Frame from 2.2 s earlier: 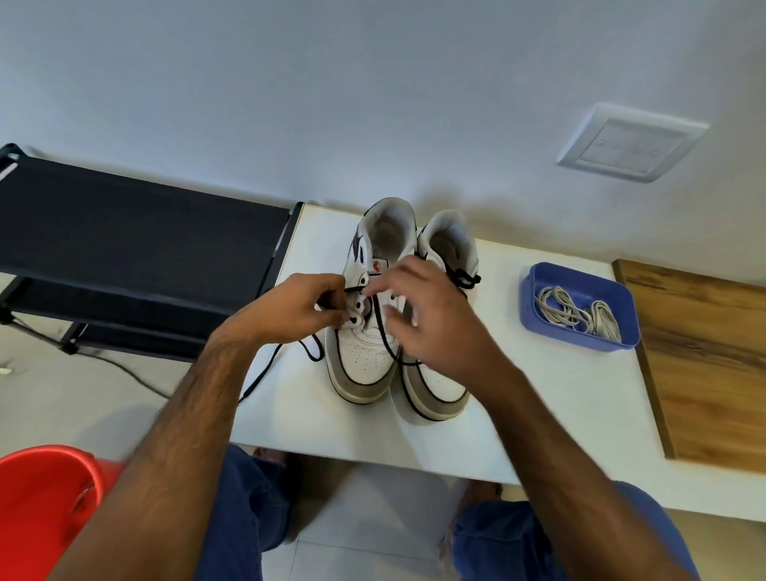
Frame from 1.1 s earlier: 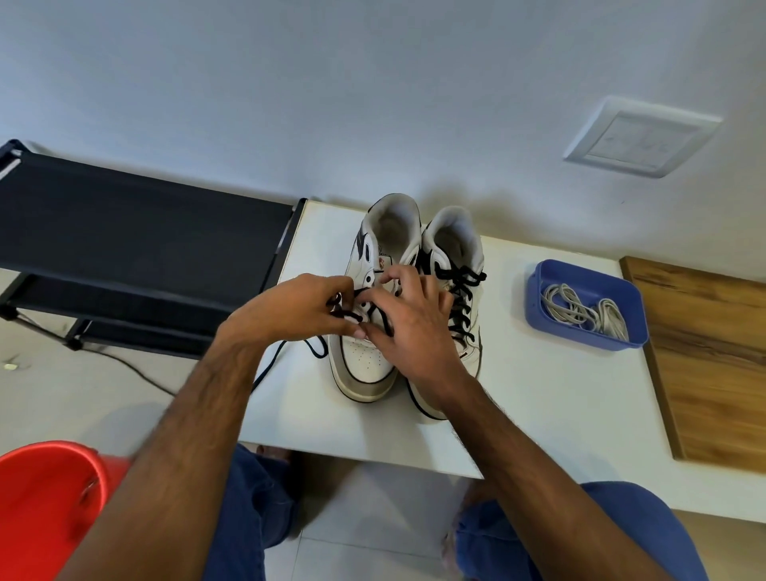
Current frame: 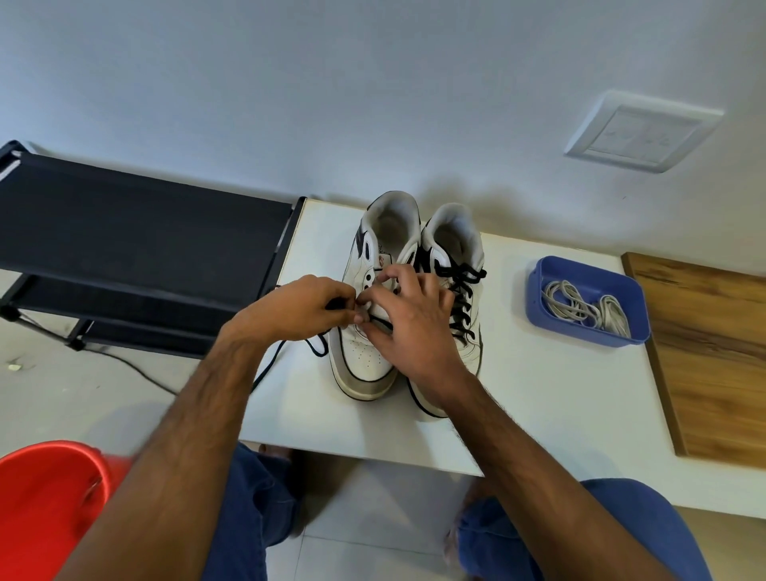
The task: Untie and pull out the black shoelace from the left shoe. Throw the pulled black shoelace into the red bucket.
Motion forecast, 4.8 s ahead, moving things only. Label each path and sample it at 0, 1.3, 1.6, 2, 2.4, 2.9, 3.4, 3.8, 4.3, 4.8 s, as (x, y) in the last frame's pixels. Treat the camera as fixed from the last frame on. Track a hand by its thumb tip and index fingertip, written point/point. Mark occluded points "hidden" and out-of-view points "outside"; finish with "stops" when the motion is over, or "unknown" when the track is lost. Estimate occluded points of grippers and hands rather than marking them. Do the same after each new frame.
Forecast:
black shoelace: (340, 305) (310, 315) (306, 299) (253, 216) (130, 299) outside outside (32, 560) (32, 560) hidden
left hand: (362, 316)/(342, 323) (294, 338)/(305, 331) (302, 301)/(317, 291) (142, 97)/(139, 72) outside outside outside outside (56, 338)/(57, 277) (473, 312)/(455, 265)
right hand: (361, 317)/(365, 298) (364, 309)/(357, 296) (321, 314)/(331, 248) (177, 207)/(130, 233) outside outside outside outside (127, 366)/(134, 267) (513, 323)/(519, 265)

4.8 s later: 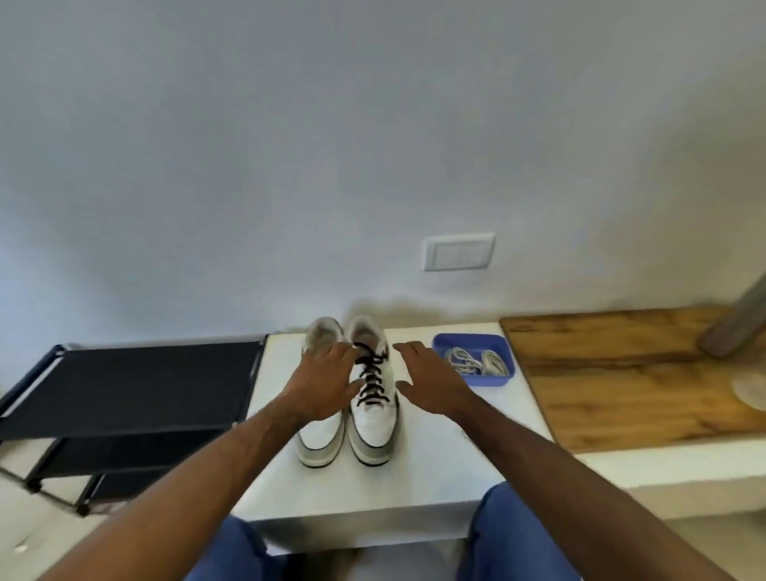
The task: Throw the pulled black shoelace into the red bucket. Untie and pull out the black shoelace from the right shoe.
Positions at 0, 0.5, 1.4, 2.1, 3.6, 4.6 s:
left hand: (365, 378)/(356, 354) (407, 410)/(409, 396) (362, 366)/(371, 353) (342, 353)/(352, 353) (350, 355)/(349, 343) (368, 362)/(369, 353)
right hand: (398, 381)/(397, 345) (424, 413)/(421, 387) (384, 358)/(379, 351) (412, 334)/(409, 332) (373, 359)/(372, 348) (371, 360)/(370, 361)

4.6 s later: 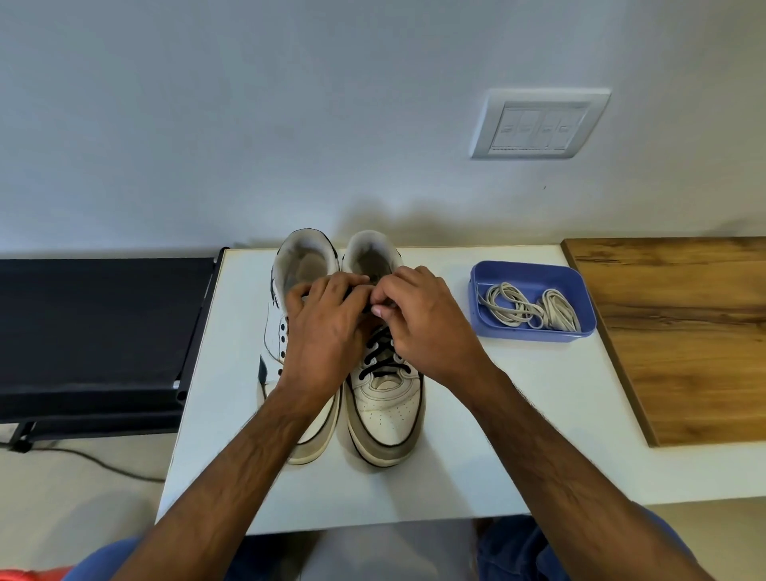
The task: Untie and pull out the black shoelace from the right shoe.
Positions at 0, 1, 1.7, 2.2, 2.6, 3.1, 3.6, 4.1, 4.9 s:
black shoelace: (381, 347) (381, 333) (382, 329) (379, 327) (377, 328) (376, 328) (372, 322) (374, 346) (381, 334)
left hand: (371, 308)/(371, 292) (377, 302)/(369, 295) (361, 291)/(342, 307) (345, 268)/(336, 292) (327, 257)/(328, 280) (320, 271)/(319, 298) (221, 242)/(228, 269) (349, 304)/(311, 335) (365, 304)/(360, 289)
right hand: (377, 306)/(375, 307) (393, 303)/(389, 281) (393, 294)/(390, 288) (391, 296)/(390, 291) (392, 295)/(390, 292) (392, 294)/(390, 291) (394, 295)/(392, 291) (373, 300)/(372, 293) (389, 283)/(389, 278)

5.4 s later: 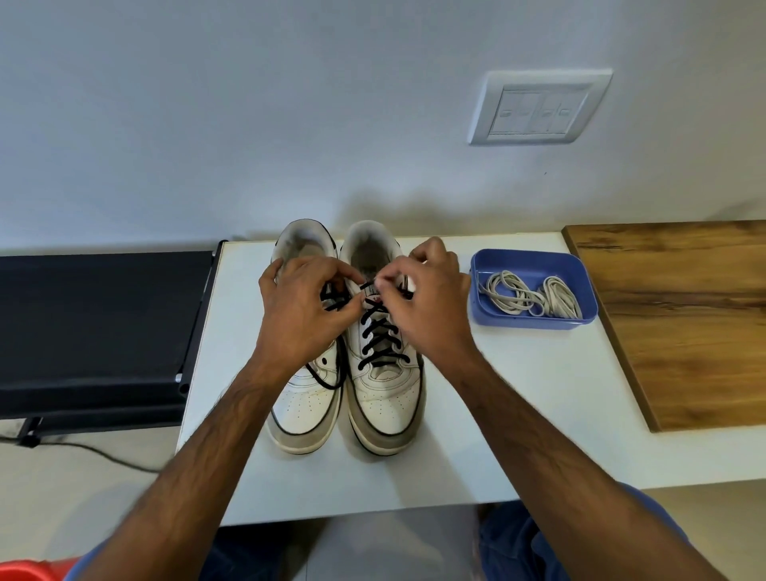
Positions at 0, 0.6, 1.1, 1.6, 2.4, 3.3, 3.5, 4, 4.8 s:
left hand: (362, 293)/(358, 276) (363, 291)/(354, 268) (362, 291)/(352, 271) (363, 293)/(363, 277) (352, 279)/(357, 273) stops
right hand: (379, 280)/(380, 279) (373, 287)/(368, 271) (423, 257)/(424, 257) (442, 282)/(443, 305) (377, 290)/(385, 291) (423, 275)/(428, 274) (376, 289)/(375, 276) (438, 264)/(441, 261) (429, 263)/(429, 259)

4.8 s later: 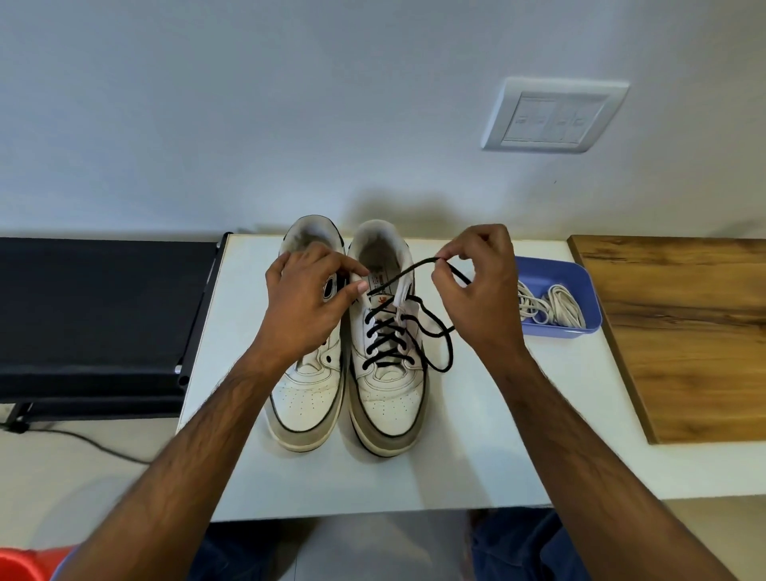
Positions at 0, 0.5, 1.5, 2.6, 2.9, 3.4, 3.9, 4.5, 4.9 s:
left hand: (363, 278)/(364, 270) (367, 280)/(367, 276) (368, 300)/(361, 296) (398, 291)/(390, 278) (387, 286)/(382, 280) (345, 248)/(348, 245) (393, 293)/(389, 289) (395, 291)/(392, 289) (322, 239)/(330, 246)
right hand: (440, 265)/(440, 261) (467, 294)/(459, 303) (413, 279)/(407, 281) (438, 283)/(405, 267) (438, 286)/(406, 266) stops

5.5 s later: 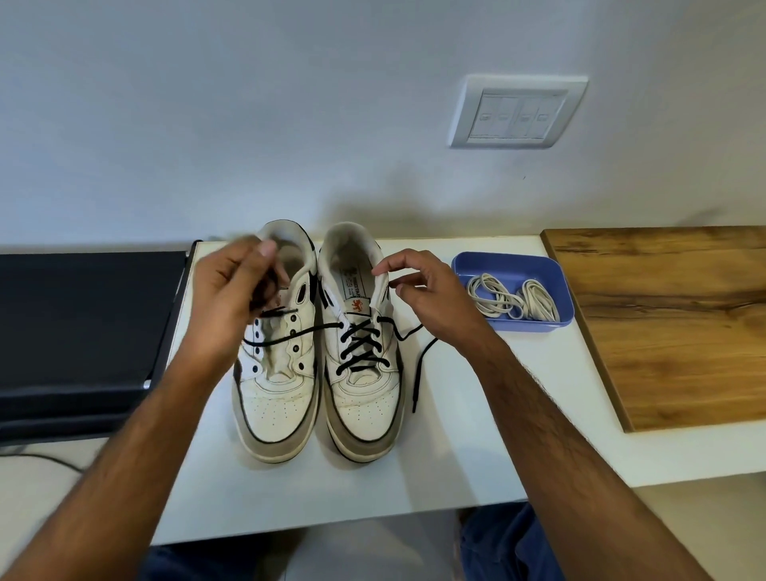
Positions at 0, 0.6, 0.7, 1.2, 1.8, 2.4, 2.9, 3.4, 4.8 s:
black shoelace: (357, 337) (372, 348) (374, 349) (357, 343) (366, 350) (361, 345) (368, 347) (353, 343) (347, 345)
left hand: (276, 248)/(283, 283) (365, 325)/(362, 308) (368, 323)/(365, 307) (337, 339)/(337, 336) (366, 322)/(361, 312) (363, 306)/(357, 300) (341, 329)/(363, 308) (313, 297)/(319, 308) (313, 267)/(316, 279)
right hand: (407, 290)/(376, 272) (383, 275)/(382, 273) (377, 281)/(385, 273) stops

